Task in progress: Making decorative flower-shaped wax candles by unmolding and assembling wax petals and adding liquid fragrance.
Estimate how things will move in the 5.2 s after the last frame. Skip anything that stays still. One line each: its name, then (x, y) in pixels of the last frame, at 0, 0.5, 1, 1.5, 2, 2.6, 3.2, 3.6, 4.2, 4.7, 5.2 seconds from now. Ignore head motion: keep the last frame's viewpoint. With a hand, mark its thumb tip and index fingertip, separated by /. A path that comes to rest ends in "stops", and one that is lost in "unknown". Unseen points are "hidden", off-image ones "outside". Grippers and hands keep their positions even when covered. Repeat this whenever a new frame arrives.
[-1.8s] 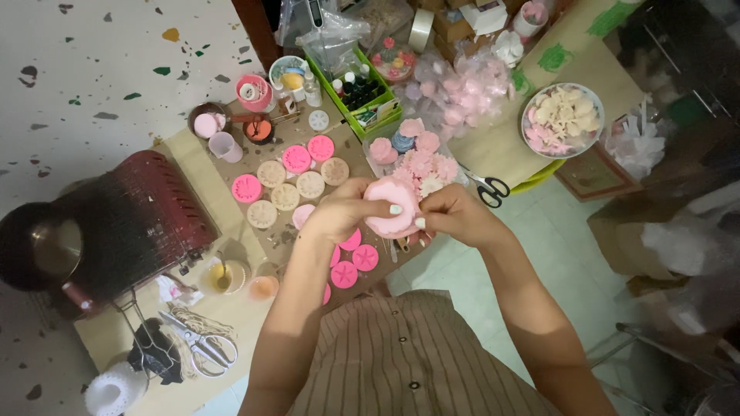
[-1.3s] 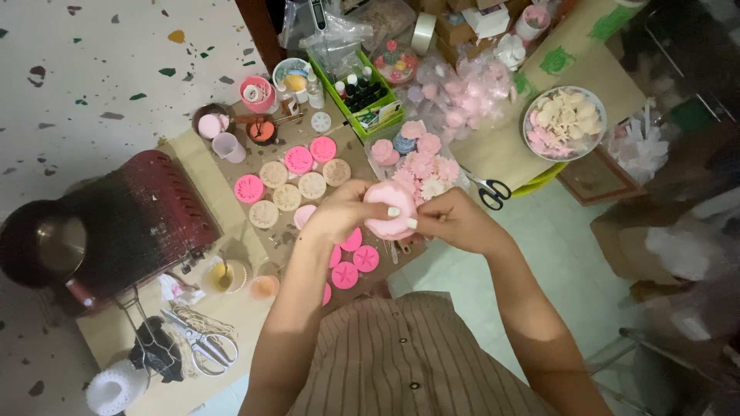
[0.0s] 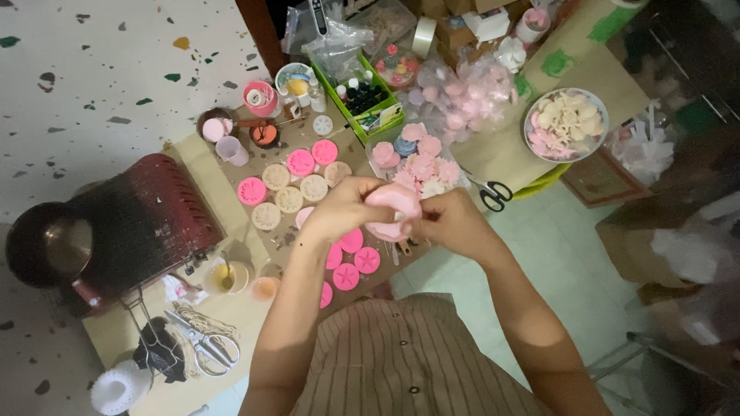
left hand: (393, 219)/(399, 203) (383, 225)/(406, 207) (383, 210)/(394, 202) (387, 220)/(401, 208) (386, 221)/(407, 207) (391, 225)/(406, 205) (390, 213)/(406, 195) (392, 213)/(398, 198) (384, 233)/(407, 210) (386, 223)/(394, 201) (384, 234)/(405, 213)
right hand: (407, 227)/(413, 228) (418, 232)/(426, 248) (411, 237)/(414, 245) (417, 226)/(418, 238) (436, 236)/(441, 249) (419, 217)/(433, 241) (418, 231)/(423, 243) (409, 220)/(419, 232) (423, 241)/(431, 252) (403, 223)/(418, 231) (416, 234)/(428, 249)

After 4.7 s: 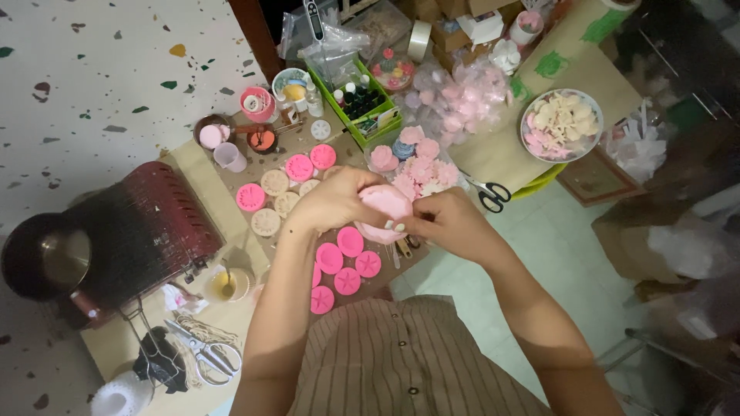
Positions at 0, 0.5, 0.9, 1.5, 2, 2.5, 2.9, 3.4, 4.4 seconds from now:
pale pink silicone flower mold: (384, 214) (386, 224) (386, 215) (388, 215) (382, 204) (379, 212) (380, 211) (381, 218) (390, 242)
left hand: (384, 226)/(392, 203) (383, 236)/(403, 215) (385, 226)/(402, 206) (378, 225)/(402, 203) (377, 215)/(399, 194) (378, 231)/(391, 205) (376, 224)/(398, 201) (377, 233)/(399, 208) (369, 258)/(397, 228)
right hand: (401, 225)/(416, 232) (414, 235)/(427, 250) (413, 224)/(424, 240) (412, 231)/(423, 240) (404, 231)/(411, 231) (402, 229)/(415, 242) (406, 229)/(423, 243) (401, 240)/(419, 241) (420, 253)/(432, 260)

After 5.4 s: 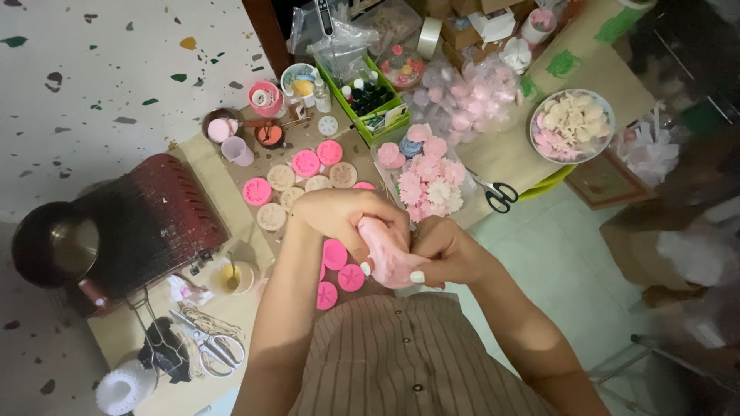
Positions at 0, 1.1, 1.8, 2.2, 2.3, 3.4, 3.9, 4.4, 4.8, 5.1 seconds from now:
pale pink silicone flower mold: (390, 255) (392, 254) (386, 227) (385, 246) (386, 252) (393, 209) (389, 235) (390, 197) (393, 186) (398, 228)
left hand: (364, 267)/(401, 253) (374, 271)/(398, 246) (377, 239)/(397, 215) (367, 260)/(393, 239) (369, 271)/(391, 245) (389, 224)/(405, 200) (368, 250)/(399, 222) (380, 207)/(396, 180) (394, 205)/(409, 183) (386, 246)/(412, 224)
right hand: (415, 276)/(438, 281) (411, 263)/(439, 267) (406, 226)/(422, 239) (403, 262)/(426, 256) (401, 264)/(426, 261) (398, 235)/(436, 225) (404, 247)/(432, 253) (413, 211)/(419, 222) (402, 204)/(432, 197) (416, 248)/(438, 246)

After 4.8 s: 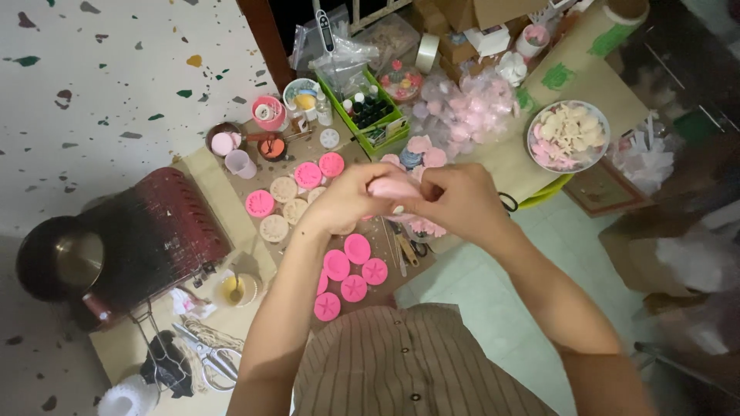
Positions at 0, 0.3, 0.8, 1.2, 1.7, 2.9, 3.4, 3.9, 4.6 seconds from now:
pale pink silicone flower mold: (394, 190) (399, 231) (402, 247) (404, 248) (406, 240) (411, 254) (408, 242) (394, 246) (405, 258)
left hand: (396, 208)/(410, 186) (388, 249)/(414, 227) (384, 267)/(406, 244) (378, 265)/(394, 244) (371, 255)/(407, 228) (375, 267)/(410, 239) (384, 253)/(408, 226) (372, 260)/(407, 240) (373, 274)/(401, 249)
right hand: (403, 207)/(432, 201) (417, 250)/(440, 248) (428, 254)/(455, 253) (427, 250)/(448, 253) (438, 232)/(442, 242) (432, 251)/(448, 257) (426, 235)/(443, 244) (417, 268)/(443, 257) (425, 251)/(426, 253)

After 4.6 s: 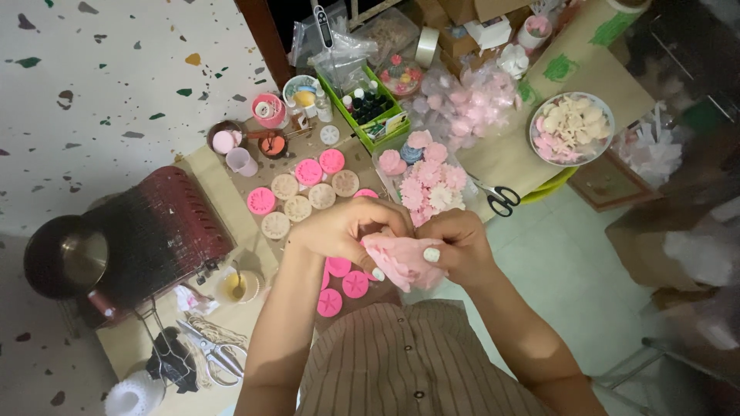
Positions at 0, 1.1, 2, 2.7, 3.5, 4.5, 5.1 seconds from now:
pale pink silicone flower mold: (405, 259) (395, 247) (406, 233) (406, 235) (409, 240) (404, 236) (403, 243)
pink wax flower: hidden (390, 263) (413, 253) (423, 252) (429, 249) (424, 241) (424, 244)
left hand: (372, 275)/(400, 250) (370, 223)/(383, 221) (395, 244)/(390, 233) (400, 264)/(403, 244) (396, 256)/(401, 249) (395, 263)/(397, 243) (394, 256)/(388, 244)
right hand: (425, 252)/(426, 253) (426, 246)/(411, 250) (432, 219)/(422, 206) (409, 278)/(418, 214) (416, 279)/(422, 216) (410, 270)/(414, 211) (421, 280)/(421, 214)

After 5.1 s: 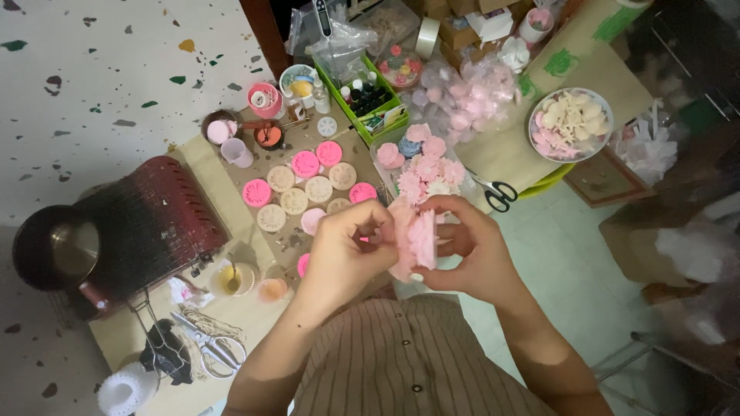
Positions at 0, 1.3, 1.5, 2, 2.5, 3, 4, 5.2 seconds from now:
pale pink silicone flower mold: (404, 238) (402, 232) (404, 233) (402, 249) (410, 222) (413, 221) (409, 232) (399, 232)
pink wax flower: (424, 239) (426, 235) (430, 238) (432, 244) (433, 224) (436, 225) (437, 234) (435, 239)
left hand: (394, 251)/(388, 239) (404, 256)/(401, 229) (408, 258)/(403, 229) (393, 264)/(408, 236) (417, 264)/(408, 232) (409, 257)/(412, 234) (398, 248)/(401, 236) (385, 241)/(374, 231)
right hand: (420, 276)/(422, 209) (418, 269)/(431, 203) (420, 272)/(431, 207) (429, 279)/(420, 218) (426, 252)/(430, 204) (428, 255)/(430, 205) (446, 259)/(425, 212) (445, 262)/(424, 207)

